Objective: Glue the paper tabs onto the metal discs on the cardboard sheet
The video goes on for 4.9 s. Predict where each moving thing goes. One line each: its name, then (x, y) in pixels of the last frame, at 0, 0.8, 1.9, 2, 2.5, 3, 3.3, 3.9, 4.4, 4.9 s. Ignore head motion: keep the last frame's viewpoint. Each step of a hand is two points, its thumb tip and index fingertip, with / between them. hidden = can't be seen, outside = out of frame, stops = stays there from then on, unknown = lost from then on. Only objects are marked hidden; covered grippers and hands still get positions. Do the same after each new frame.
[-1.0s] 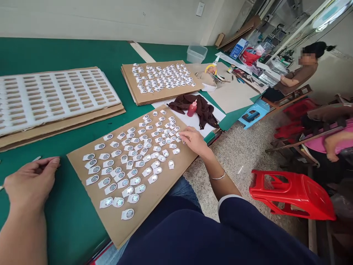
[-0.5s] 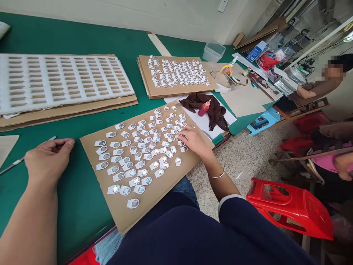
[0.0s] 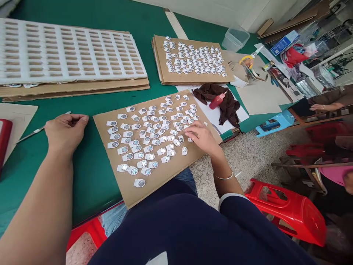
left hand: (89, 118)/(84, 117) (87, 119)/(87, 118) (89, 121)/(91, 120) (89, 121)/(91, 121) (89, 122)/(93, 121) (92, 123)/(95, 123) stops
right hand: (186, 133)/(183, 133) (168, 139)/(166, 141) (146, 145)/(147, 145) (145, 148)/(147, 150) (142, 149)/(141, 151) (137, 148)/(134, 150) (137, 148)/(141, 147) (140, 152)/(145, 144) (141, 151)/(146, 145) (142, 147)/(141, 149)

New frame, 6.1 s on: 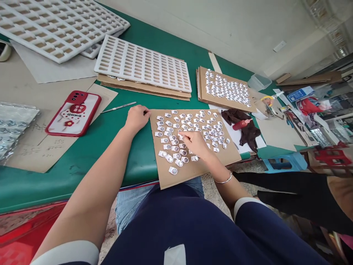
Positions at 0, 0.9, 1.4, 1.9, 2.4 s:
bunch of small shiny metal discs: hidden (237, 160) (212, 158) (159, 139) (132, 136)
left hand: (150, 112)/(150, 113) (158, 106)/(154, 106) (221, 166)/(221, 152) (173, 135)/(170, 134) (120, 109)/(118, 105)
right hand: (186, 136)/(178, 134) (197, 158)/(190, 155) (217, 208)/(205, 204) (205, 171)/(190, 172) (148, 135)/(144, 135)

